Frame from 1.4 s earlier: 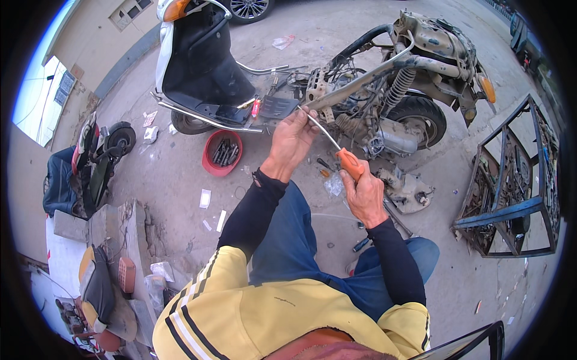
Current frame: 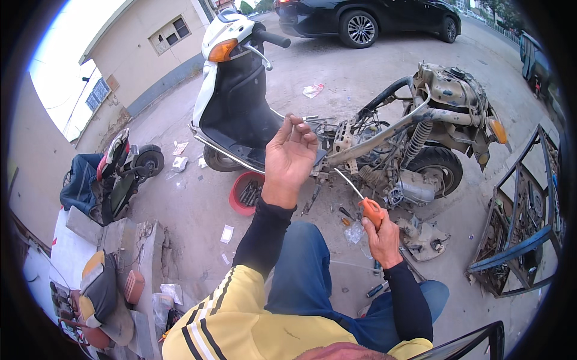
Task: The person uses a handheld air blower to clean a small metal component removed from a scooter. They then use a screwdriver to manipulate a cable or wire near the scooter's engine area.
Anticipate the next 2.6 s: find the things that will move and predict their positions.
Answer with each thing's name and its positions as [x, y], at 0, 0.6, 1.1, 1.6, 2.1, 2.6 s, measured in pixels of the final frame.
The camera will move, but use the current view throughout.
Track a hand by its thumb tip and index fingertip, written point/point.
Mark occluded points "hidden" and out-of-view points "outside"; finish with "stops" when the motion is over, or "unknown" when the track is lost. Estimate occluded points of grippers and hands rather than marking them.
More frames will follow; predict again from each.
small metal component: [290, 115] [301, 56] [317, 11] outside outside outside
left hand: [284, 120]/[290, 117] [295, 62]/[301, 55] [299, 15]/[313, 4] outside outside outside

